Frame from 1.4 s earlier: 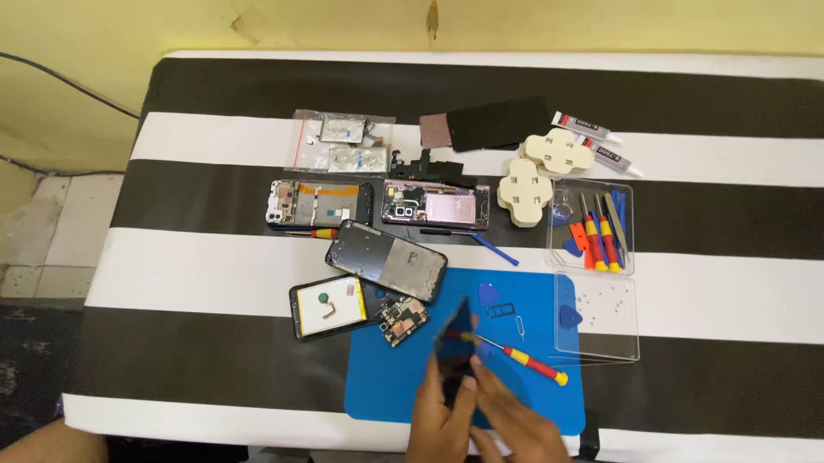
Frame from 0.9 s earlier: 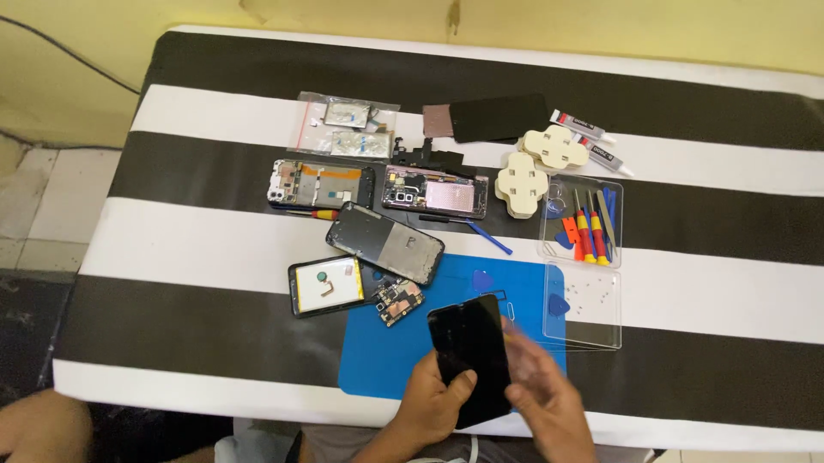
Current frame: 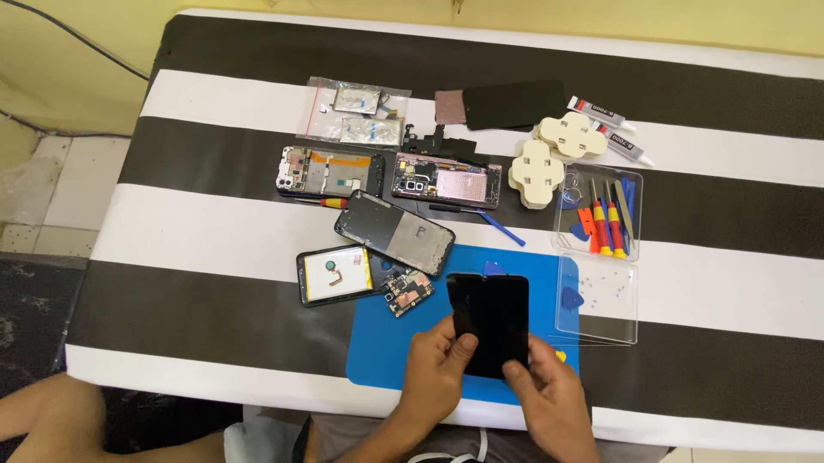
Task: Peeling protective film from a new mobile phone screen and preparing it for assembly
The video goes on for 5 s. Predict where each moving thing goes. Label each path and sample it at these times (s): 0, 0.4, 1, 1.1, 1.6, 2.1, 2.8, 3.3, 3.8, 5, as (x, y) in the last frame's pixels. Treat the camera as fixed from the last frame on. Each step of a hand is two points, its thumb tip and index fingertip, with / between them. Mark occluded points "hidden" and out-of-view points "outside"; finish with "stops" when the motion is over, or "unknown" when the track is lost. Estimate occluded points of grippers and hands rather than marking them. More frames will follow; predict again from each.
black phone screen with gold backing and orange flex cable: (491, 325) (496, 329) (477, 313) (474, 313) (499, 318) (448, 312) (442, 311) (443, 307) (453, 356) (497, 402)
left hand: (477, 332)/(490, 323) (476, 331)/(480, 342) (456, 308)/(464, 293) (455, 297)/(464, 302) (463, 331)/(435, 276) (405, 272)/(470, 256) (430, 276)/(450, 262) (433, 284)/(462, 241) (447, 384)/(511, 311) (483, 380)/(491, 368)
right hand: (508, 363)/(505, 332) (510, 344)/(503, 350) (498, 353)/(489, 336) (493, 355)/(485, 358) (514, 333)/(512, 347) (446, 423)/(458, 349) (471, 409)/(491, 366) (478, 376)/(482, 356) (536, 352)/(539, 346) (542, 393)/(540, 378)

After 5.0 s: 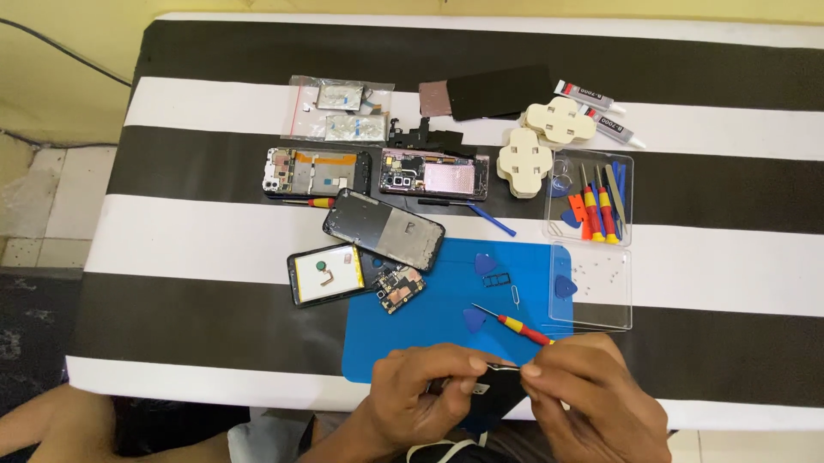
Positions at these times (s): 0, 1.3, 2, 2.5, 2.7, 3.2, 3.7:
black phone screen with gold backing and orange flex cable: (485, 399) (484, 393) (432, 367) (454, 352) (472, 332) (486, 298) (419, 418)
left hand: (471, 377)/(479, 364) (468, 332)/(475, 331) (441, 291)/(468, 324) (457, 269)/(502, 272) (438, 278)/(455, 291) (468, 347)/(460, 356) (438, 401)/(440, 388)
right hand: (529, 387)/(527, 373) (519, 334)/(515, 362) (456, 402)/(464, 411) (488, 401)/(493, 415) (503, 385)/(511, 408) (508, 352)/(496, 353) (477, 399)/(466, 383)

